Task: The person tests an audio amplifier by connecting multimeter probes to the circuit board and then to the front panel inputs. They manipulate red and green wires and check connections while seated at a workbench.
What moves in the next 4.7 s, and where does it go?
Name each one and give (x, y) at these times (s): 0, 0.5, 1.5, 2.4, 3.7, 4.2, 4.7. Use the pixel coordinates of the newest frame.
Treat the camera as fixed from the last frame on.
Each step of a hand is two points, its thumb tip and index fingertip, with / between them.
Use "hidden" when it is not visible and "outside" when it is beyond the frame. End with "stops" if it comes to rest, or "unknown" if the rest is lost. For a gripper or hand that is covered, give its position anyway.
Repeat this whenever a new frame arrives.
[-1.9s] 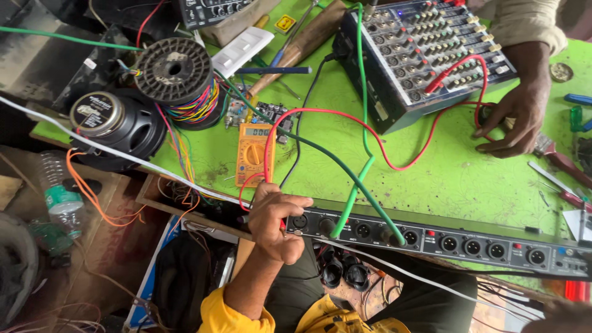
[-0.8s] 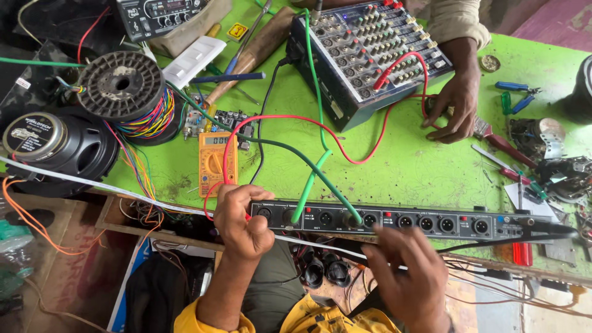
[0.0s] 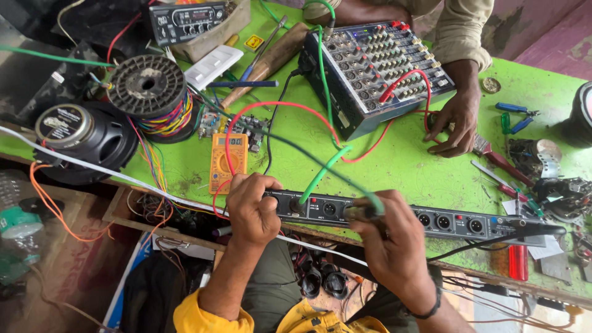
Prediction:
long black rack amplifier: (407, 220) (395, 224) (365, 217) (365, 217) (365, 217) (365, 217) (384, 213)
dark green cable with plug: (372, 209) (370, 183) (385, 179) (384, 167) (381, 163) (428, 153) (443, 177)
red multimeter probe: (237, 183) (235, 182) (246, 165) (279, 146) (286, 145) (276, 151) (283, 144)
left hand: (271, 191)/(274, 188) (276, 201)/(275, 189) (262, 159)/(254, 149) (290, 145)/(289, 134) (295, 150)/(293, 132) (288, 150)/(289, 129) (288, 147)/(291, 127)
right hand: (356, 220)/(360, 205) (364, 200)/(366, 186) (376, 194)/(378, 182) (376, 179)/(379, 169) (377, 178)/(377, 161) (424, 170)/(421, 155) (435, 193)/(434, 179)

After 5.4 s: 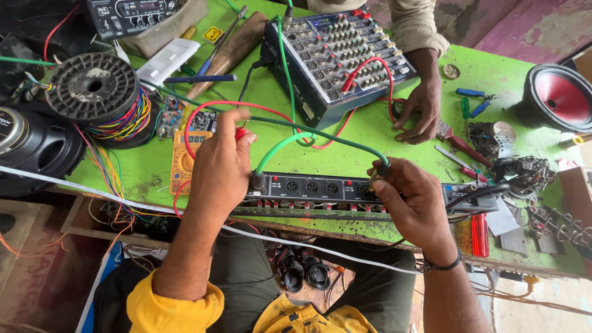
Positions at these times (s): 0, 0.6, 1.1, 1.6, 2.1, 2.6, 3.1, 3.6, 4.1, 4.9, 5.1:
long black rack amplifier: (356, 196) (358, 197) (374, 190) (376, 183) (375, 182) (371, 183) (350, 186) (341, 197) (345, 195) (352, 199) (349, 197)
dark green cable with plug: (383, 169) (381, 171) (406, 158) (402, 157) (398, 166) (396, 169) (387, 175) (381, 179) (384, 178) stops
red multimeter probe: (240, 134) (240, 141) (242, 136) (243, 136) (244, 135) (242, 136) (231, 132) (218, 136) (216, 137) (220, 139) (224, 142)
left hand: (254, 134)/(246, 117) (251, 142)/(247, 124) (252, 137)/(250, 119) (253, 132)/(248, 123) (254, 134)/(242, 96) (251, 136)/(232, 90) (241, 136)/(224, 90) (230, 135)/(225, 119) (229, 135)/(229, 125) (231, 136)/(220, 113) (231, 134)/(232, 124)
right hand: (377, 183)/(377, 171) (375, 184)/(375, 169) (404, 170)/(403, 154) (400, 171)/(395, 156) (396, 179)/(391, 166) (394, 184)/(396, 168) (381, 188)/(387, 168) (374, 195)/(381, 176) (377, 194)/(383, 176) stops

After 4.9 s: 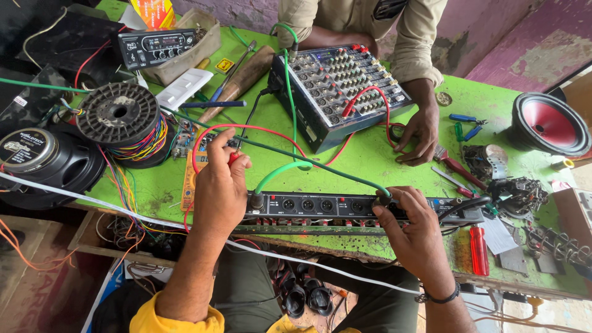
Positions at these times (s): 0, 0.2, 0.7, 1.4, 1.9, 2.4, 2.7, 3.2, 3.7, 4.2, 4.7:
left hand: (243, 156)/(234, 136) (243, 155)/(244, 146) (240, 155)/(238, 144) (244, 155)/(241, 133) (242, 155)/(245, 142) (245, 156)/(232, 125) (243, 158)/(227, 122) (242, 158)/(227, 121) (246, 156)/(247, 146) (252, 157)/(245, 133) (251, 155)/(250, 137)
right hand: (376, 210)/(382, 196) (377, 210)/(383, 195) (373, 208)/(379, 193) (375, 210)/(384, 192) (375, 211)/(384, 193) (377, 211)/(386, 192) (377, 210)/(386, 192) (377, 210)/(386, 191) (376, 210)/(385, 192) (383, 212)/(391, 191) (555, 241)/(532, 230)

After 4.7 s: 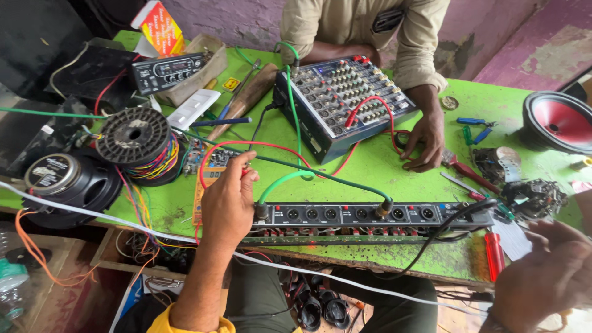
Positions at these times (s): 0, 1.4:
long black rack amplifier: (353, 222) (366, 222)
red multimeter probe: (244, 172) (234, 187)
left hand: (253, 172)/(251, 154) (234, 182)/(234, 163)
right hand: (571, 249)/(545, 237) (495, 228)/(476, 221)

